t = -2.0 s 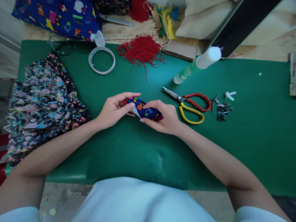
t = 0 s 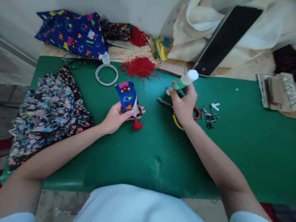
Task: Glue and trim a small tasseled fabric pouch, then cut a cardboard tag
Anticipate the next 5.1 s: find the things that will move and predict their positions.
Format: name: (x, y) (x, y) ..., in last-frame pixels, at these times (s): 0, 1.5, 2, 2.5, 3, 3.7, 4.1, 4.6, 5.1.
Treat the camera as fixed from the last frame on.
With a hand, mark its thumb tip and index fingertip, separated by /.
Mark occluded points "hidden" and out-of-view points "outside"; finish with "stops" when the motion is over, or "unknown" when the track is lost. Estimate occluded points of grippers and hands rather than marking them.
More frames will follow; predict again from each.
blue patterned fabric pouch with red tassel: (128, 101) (132, 95) (136, 98) (137, 99) (138, 99) (135, 96) (134, 96) (137, 97) (138, 97)
green and white glue tube: (182, 83) (143, 122) (157, 120) (151, 121) (145, 125) (146, 123) (148, 133) (144, 127) (142, 129)
left hand: (137, 110)/(135, 104) (131, 106)/(131, 102) (132, 109)/(133, 105) stops
right hand: (167, 88)/(176, 84) (143, 125)/(143, 126) (148, 121)/(154, 112) (141, 122)/(144, 112) (135, 127)/(138, 118) (137, 126)/(140, 116) (139, 134)/(140, 125) (137, 127)/(140, 121) (135, 129)/(135, 124)

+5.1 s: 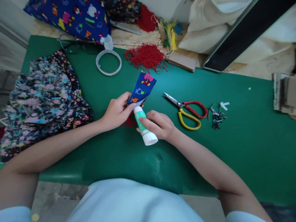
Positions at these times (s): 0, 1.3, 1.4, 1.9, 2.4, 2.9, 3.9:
blue patterned fabric pouch with red tassel: (142, 90) (140, 90) (141, 91) (141, 92) (141, 92) (138, 91) (134, 95)
green and white glue tube: (145, 125) (156, 121) (151, 124) (146, 125) (148, 123) (175, 103) (171, 90)
left hand: (137, 104)/(136, 101) (137, 103)/(134, 102) (137, 103)/(133, 103) (136, 104)/(135, 102) (135, 105)/(134, 103) (138, 103)/(137, 98) (139, 105)/(134, 93)
right hand: (138, 125)/(138, 120) (146, 123)/(150, 112) (141, 128)/(143, 117) (139, 124)/(142, 118) (138, 123)/(141, 115) (159, 110)/(174, 96) (160, 95)/(178, 89)

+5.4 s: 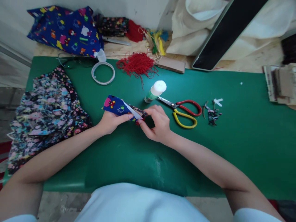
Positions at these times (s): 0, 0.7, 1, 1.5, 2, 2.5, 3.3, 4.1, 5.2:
blue patterned fabric pouch with red tassel: (124, 109) (124, 112) (127, 114) (128, 114) (133, 117) (136, 125) (135, 128) (137, 129) (135, 128)
left hand: (134, 115)/(131, 109) (134, 115)/(122, 113) (134, 118)/(123, 115) (136, 118)/(123, 115) (129, 118)/(131, 110) (137, 128)/(138, 126) (138, 131)/(137, 131) (139, 134)/(139, 133) (138, 133)/(138, 131)
right hand: (139, 118)/(141, 115) (143, 116)/(144, 117) (142, 118)/(145, 121) (143, 118)/(144, 120) (149, 120)/(149, 125) (138, 130)/(143, 128) (139, 130)/(142, 132) (139, 131)/(143, 133) (141, 131)/(144, 135)

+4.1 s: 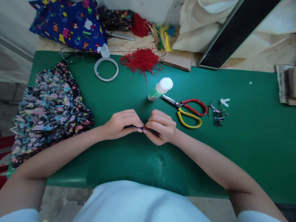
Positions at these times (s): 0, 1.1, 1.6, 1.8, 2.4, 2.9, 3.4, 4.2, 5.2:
blue patterned fabric pouch with red tassel: (140, 128) (138, 126) (140, 126) (143, 124) (138, 124) (142, 122) (138, 120) (143, 121) (155, 139)
left hand: (142, 132)/(142, 131) (141, 131)/(141, 129) (141, 131)/(141, 129) (143, 130)/(139, 130) (138, 127)/(138, 125) (133, 111)/(127, 120) (127, 103)/(120, 114) (141, 121)/(132, 122) unknown
right hand: (142, 129)/(146, 132) (144, 130)/(147, 133) (144, 126)/(148, 129) (145, 126)/(148, 130) (146, 127)/(153, 131) (145, 120)/(157, 124) (147, 118)/(163, 121) (144, 118)/(156, 123) (159, 132)/(164, 138)

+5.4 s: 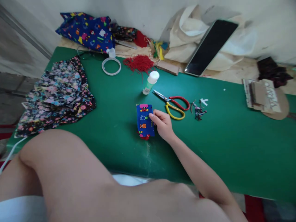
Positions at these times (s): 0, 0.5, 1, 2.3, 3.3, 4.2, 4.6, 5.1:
blue patterned fabric pouch with red tassel: (145, 120) (149, 117) (147, 126) (144, 122) (146, 120) (149, 106) (150, 104) (144, 109)
green and white glue tube: (151, 83) (151, 83) (151, 83) (192, 83) (194, 80) stops
right hand: (149, 113)/(154, 122) (154, 109)/(157, 120) (153, 111)/(155, 123) (182, 84)/(186, 85) (152, 110)/(153, 123) (152, 112)/(151, 124) (154, 111)/(151, 121) (146, 116)/(146, 125)

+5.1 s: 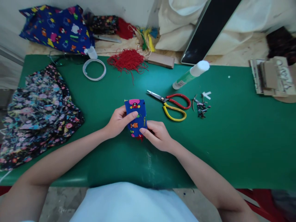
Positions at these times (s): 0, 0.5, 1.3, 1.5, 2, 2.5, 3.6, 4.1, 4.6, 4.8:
blue patterned fabric pouch with red tassel: (136, 118) (137, 116) (144, 109) (139, 109) (131, 99) (124, 95) (122, 96) stops
scissors with red and yellow handles: (165, 101) (165, 101) (165, 101) (165, 101) (164, 106) (160, 112) (151, 121) (150, 124) (149, 128) (148, 128)
left hand: (138, 112)/(140, 112) (135, 108)/(138, 111) (133, 113)/(145, 119) (141, 112)/(146, 115) (132, 99)/(132, 99) (132, 104)/(130, 103) (139, 112)/(135, 111) (140, 114)/(137, 112) (140, 115)/(137, 116) (139, 115)/(137, 116)
right hand: (140, 128)/(142, 135) (149, 125)/(146, 134) (147, 118)/(154, 121) (150, 116)/(152, 118) (170, 115)/(169, 106) (152, 116)/(169, 113) (144, 127)/(158, 123) (143, 132)/(161, 131) (142, 140)/(157, 138) (143, 137)/(155, 138)

